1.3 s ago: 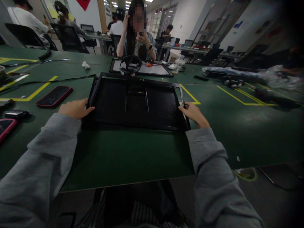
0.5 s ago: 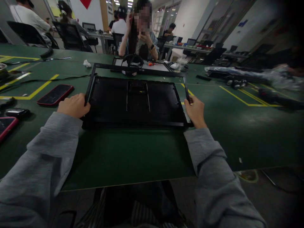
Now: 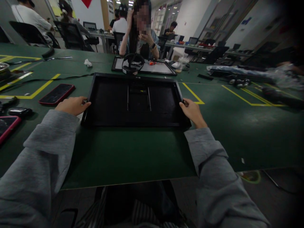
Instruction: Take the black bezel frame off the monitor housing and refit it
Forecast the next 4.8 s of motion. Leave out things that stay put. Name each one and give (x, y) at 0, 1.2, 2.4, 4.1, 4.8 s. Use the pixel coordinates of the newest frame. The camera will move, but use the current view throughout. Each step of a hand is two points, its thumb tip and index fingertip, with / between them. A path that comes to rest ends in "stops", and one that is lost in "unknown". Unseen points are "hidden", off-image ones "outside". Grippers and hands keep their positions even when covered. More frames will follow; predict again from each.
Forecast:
black bezel frame: (136, 100) (137, 94) (137, 95) (133, 92) (133, 93)
left hand: (91, 104)/(86, 102) (94, 100)/(90, 94) (93, 99)/(89, 97) (89, 101)/(85, 95) (91, 100)/(87, 93)
right hand: (180, 102)/(180, 98) (181, 103)/(181, 96) (179, 106)/(182, 98) (175, 108)/(176, 97) (175, 105)/(176, 96)

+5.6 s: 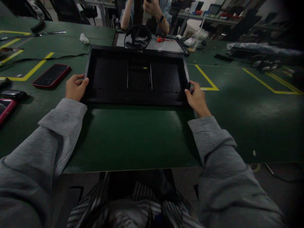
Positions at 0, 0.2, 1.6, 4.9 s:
black bezel frame: (137, 75) (137, 75) (140, 44) (140, 35)
left hand: (88, 80)/(85, 78) (91, 82)/(83, 74) (79, 73)/(65, 54) (70, 67)/(57, 51)
right hand: (184, 89)/(188, 80) (185, 88)/(188, 79) (205, 79)/(215, 63) unknown

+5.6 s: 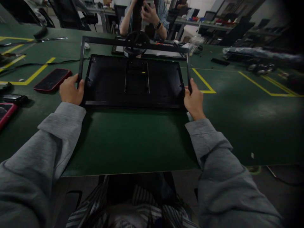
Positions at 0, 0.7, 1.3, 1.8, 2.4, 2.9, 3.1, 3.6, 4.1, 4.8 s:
black bezel frame: (135, 72) (135, 80) (136, 80) (194, 86) (215, 87) (239, 90) (249, 91) (246, 27) (137, 69) (133, 90)
black monitor housing: (136, 81) (136, 81) (137, 82) (196, 88) (218, 90) (239, 94) (247, 96) stops
left hand: (83, 81)/(79, 75) (87, 87)/(83, 81) (89, 88)/(87, 82) (142, 97)/(145, 93) (108, 86)/(111, 87) (100, 86)/(102, 87) (100, 87)/(102, 88) (99, 87)/(102, 88) (72, 76)/(80, 80) (110, 103)/(105, 86)
right hand: (187, 89)/(192, 77) (182, 92)/(186, 82) (183, 90)/(188, 82) (147, 99)/(150, 84) (164, 98)/(166, 82) unknown

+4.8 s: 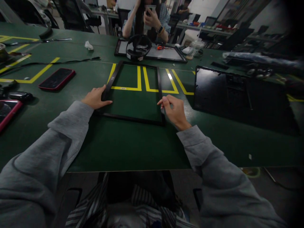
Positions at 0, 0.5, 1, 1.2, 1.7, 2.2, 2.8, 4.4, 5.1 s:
black bezel frame: (134, 91) (125, 111) (126, 111) (130, 107) (139, 94) (138, 92) (144, 64) (134, 79) (146, 77)
black monitor housing: (243, 99) (243, 99) (243, 99) (243, 99) (243, 99) (243, 99) (241, 99) (161, 91) (161, 91)
left hand: (112, 103)/(108, 86) (93, 86)/(81, 75) (95, 93)/(80, 88) (97, 92)/(81, 84) (110, 104)/(99, 86) (128, 114)/(128, 108) (121, 94)/(116, 90) (130, 106)/(126, 99) (130, 107)/(133, 102)
right hand: (162, 98)/(158, 106) (166, 96)/(167, 95) (174, 101)/(176, 95) (182, 99)/(184, 93) (186, 99)/(185, 94) (187, 97)/(184, 93) (193, 99)/(193, 93) unknown

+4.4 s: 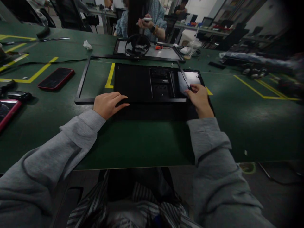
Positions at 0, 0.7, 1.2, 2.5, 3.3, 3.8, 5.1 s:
black bezel frame: (134, 79) (146, 77) (156, 89) (139, 80) (138, 79) stops
black monitor housing: (161, 90) (161, 90) (161, 90) (140, 82) stops
left hand: (130, 105)/(127, 99) (130, 106)/(133, 101) (110, 94)/(109, 87) (95, 87)/(90, 76) (92, 85)/(91, 82) unknown

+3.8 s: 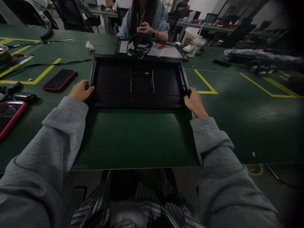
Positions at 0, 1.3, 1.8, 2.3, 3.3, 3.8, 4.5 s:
right hand: (184, 95)/(186, 87) (185, 92)/(187, 86) (185, 92)/(189, 87) (186, 91)/(189, 88) (187, 88)/(187, 91) (188, 91)/(189, 93) (153, 109)/(151, 106)

